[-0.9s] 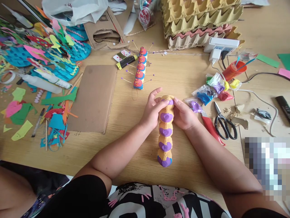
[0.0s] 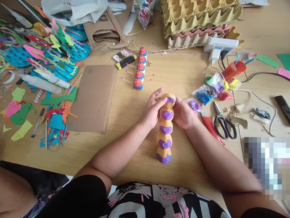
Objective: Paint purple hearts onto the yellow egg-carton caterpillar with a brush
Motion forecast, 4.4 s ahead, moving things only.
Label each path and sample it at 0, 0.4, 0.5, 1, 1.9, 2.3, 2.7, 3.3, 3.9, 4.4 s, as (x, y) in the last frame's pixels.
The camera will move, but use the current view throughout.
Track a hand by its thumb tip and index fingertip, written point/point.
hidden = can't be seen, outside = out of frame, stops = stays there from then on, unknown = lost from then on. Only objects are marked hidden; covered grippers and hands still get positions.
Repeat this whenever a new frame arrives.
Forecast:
right hand: (174, 94)/(168, 102) (171, 96)/(169, 102) (170, 96)/(168, 101) (172, 98)/(170, 104) (172, 97)/(168, 104) (171, 101)/(171, 105) (171, 101)/(168, 103) (171, 100)/(169, 103) (170, 102)/(170, 102) (174, 95)/(170, 104)

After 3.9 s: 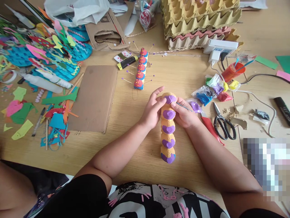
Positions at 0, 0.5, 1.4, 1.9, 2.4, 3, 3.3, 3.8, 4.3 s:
thin blue brush: (184, 107) hidden hidden hidden (182, 99) (190, 103) (190, 98) stops
left hand: (169, 96)/(164, 87) (169, 97)/(165, 90) (169, 98)/(165, 91) (165, 92)/(165, 90) (168, 93)/(171, 98) (166, 93)/(169, 99) stops
right hand: (170, 102)/(170, 103) (175, 96)/(170, 105) (170, 99)/(171, 106) (173, 96)/(170, 103) (186, 86)/(175, 98) (178, 97)/(180, 100) (177, 95)/(182, 100) (183, 92)/(188, 98) (180, 93)/(186, 97)

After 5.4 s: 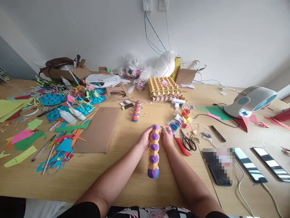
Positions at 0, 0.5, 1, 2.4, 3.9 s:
thin blue brush: (168, 129) (168, 126) (165, 126) (161, 127) (160, 128)
right hand: (162, 125)/(164, 129) (163, 122)/(166, 127) (161, 122)/(163, 127) (155, 124)/(158, 128) (153, 126)/(157, 130)

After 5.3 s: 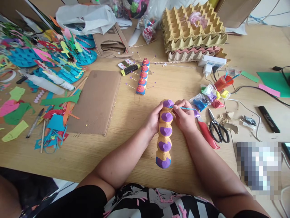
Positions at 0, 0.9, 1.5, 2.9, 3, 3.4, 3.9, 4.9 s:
thin blue brush: (183, 108) (184, 108) (190, 106) hidden hidden hidden hidden (187, 111)
right hand: (173, 105)/(177, 110) (175, 105)/(179, 109) (181, 98)/(180, 102) (176, 105)/(172, 111) (176, 106)/(172, 111) (175, 106)/(174, 112) (175, 105)/(170, 111) (175, 105)/(175, 114)

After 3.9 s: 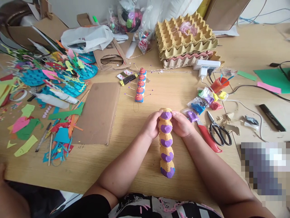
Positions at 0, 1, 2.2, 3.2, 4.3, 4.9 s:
left hand: (164, 108)/(169, 112) (162, 106)/(166, 110) (163, 104)/(168, 110) (161, 105)/(165, 110) (160, 105)/(164, 109) (160, 102)/(164, 109)
right hand: (172, 111)/(169, 117) (171, 111)/(173, 119) (173, 111)/(173, 118) (171, 112)/(171, 118) (167, 114)/(168, 117) (167, 114)/(167, 116)

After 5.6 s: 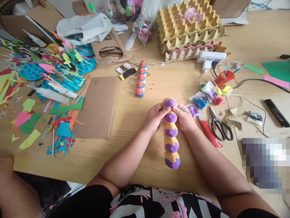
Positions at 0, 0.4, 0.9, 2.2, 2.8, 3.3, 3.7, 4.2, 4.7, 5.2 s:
yellow egg-carton caterpillar with purple hearts: (171, 133) (171, 133) (174, 132) (177, 135) (177, 135) (177, 135) (175, 136) (175, 135) (173, 136) (171, 135)
left hand: (172, 105)/(172, 105) (173, 107)/(170, 107) (170, 105)/(171, 107) (168, 106)/(169, 109) (169, 106)/(167, 109) (169, 106)/(166, 109) (168, 106)/(165, 110) (166, 104)/(166, 110) (166, 103)/(165, 110) (165, 103)/(168, 109)

